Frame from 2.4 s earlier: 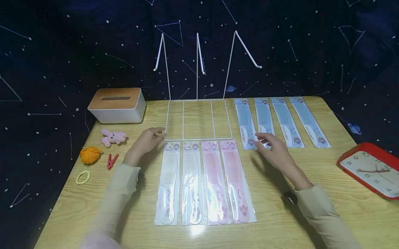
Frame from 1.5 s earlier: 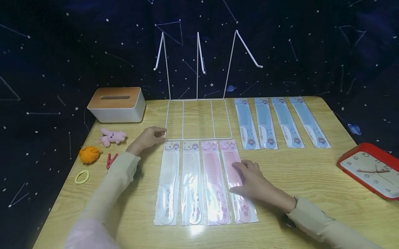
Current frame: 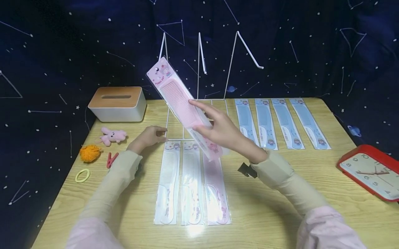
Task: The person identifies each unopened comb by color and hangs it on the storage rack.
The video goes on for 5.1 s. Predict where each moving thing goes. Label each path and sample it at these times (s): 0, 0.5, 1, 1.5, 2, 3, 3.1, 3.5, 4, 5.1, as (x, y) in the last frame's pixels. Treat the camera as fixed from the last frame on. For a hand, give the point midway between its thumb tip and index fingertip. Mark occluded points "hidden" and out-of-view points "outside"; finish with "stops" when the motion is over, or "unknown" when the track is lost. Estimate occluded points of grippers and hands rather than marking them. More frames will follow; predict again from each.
pink comb in clear packet: (185, 109) (177, 95) (173, 83) (167, 76) stops
pink comb in clear packet: (215, 182) (215, 182) (215, 182) (215, 182) (215, 182) (222, 177) (222, 176) (224, 173) (201, 128) (172, 95)
right hand: (196, 114) (186, 102) (181, 93) (190, 102) (207, 142) (218, 171) (220, 170) (225, 165) (208, 130) (180, 100)

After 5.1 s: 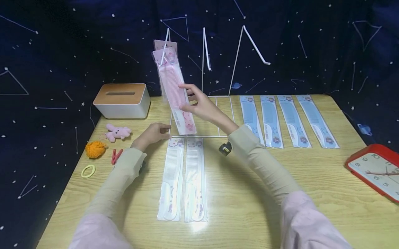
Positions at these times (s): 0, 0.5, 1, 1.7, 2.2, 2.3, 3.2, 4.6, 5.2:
pink comb in clear packet: (175, 92) (172, 84) (169, 79) stops
white comb in clear packet: (195, 179) (195, 179) (195, 179) (195, 179) (203, 177) (208, 176) (212, 152) (206, 79) (204, 77)
right hand: (184, 97) (182, 96) (189, 107) (196, 165) (202, 172) (207, 171) (219, 152) (212, 88) (211, 111)

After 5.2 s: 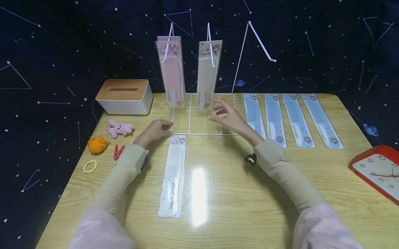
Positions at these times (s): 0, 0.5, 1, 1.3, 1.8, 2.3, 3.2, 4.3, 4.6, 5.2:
white comb in clear packet: (173, 176) (173, 176) (173, 176) (192, 178) (204, 174) (210, 165) (218, 117) (215, 107) (215, 105) (211, 85)
right hand: (214, 109) (192, 153) (181, 166) (189, 170) (201, 172) (208, 160) (221, 119) (220, 109) (218, 106) (216, 91)

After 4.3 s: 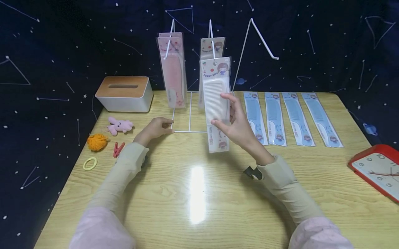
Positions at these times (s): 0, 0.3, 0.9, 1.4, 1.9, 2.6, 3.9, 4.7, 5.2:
white comb in clear packet: (216, 105) (216, 104) (212, 83) (209, 80) stops
blue comb in clear packet: (321, 120) (321, 120) (321, 120) (321, 120) (321, 120) (321, 120) (321, 119) (307, 100) (294, 98)
right hand: (221, 108) (220, 105) (217, 89) (217, 94) (227, 101) (284, 111) (326, 126) (311, 111) (295, 122)

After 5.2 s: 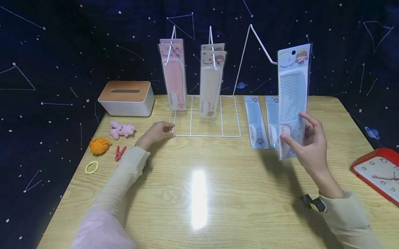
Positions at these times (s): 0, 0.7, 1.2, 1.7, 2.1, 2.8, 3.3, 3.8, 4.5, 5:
blue comb in clear packet: (293, 102) (268, 100) (252, 78) (248, 71) stops
blue comb in clear packet: (297, 121) (297, 121) (297, 121) (297, 121) (297, 121) (297, 121) (300, 124) (302, 125) (310, 110) (299, 102)
right hand: (295, 125) (274, 120) (258, 95) (259, 96) (279, 102) (302, 123) (305, 126) (305, 126) (312, 115) (297, 118)

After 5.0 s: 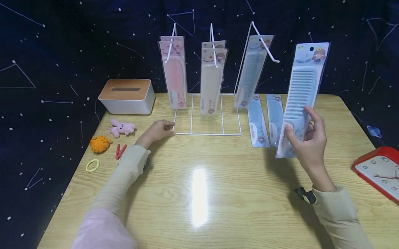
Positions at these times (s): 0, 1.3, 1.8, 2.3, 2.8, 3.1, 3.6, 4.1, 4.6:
blue comb in clear packet: (301, 100) (255, 79) (253, 75) stops
blue comb in clear packet: (276, 120) (276, 120) (276, 120) (276, 120) (280, 123) (285, 128) (286, 113) (281, 102) (268, 103)
right hand: (299, 117) (257, 92) (259, 97) (278, 118) (282, 128) (287, 130) (289, 121) (280, 122) (268, 120)

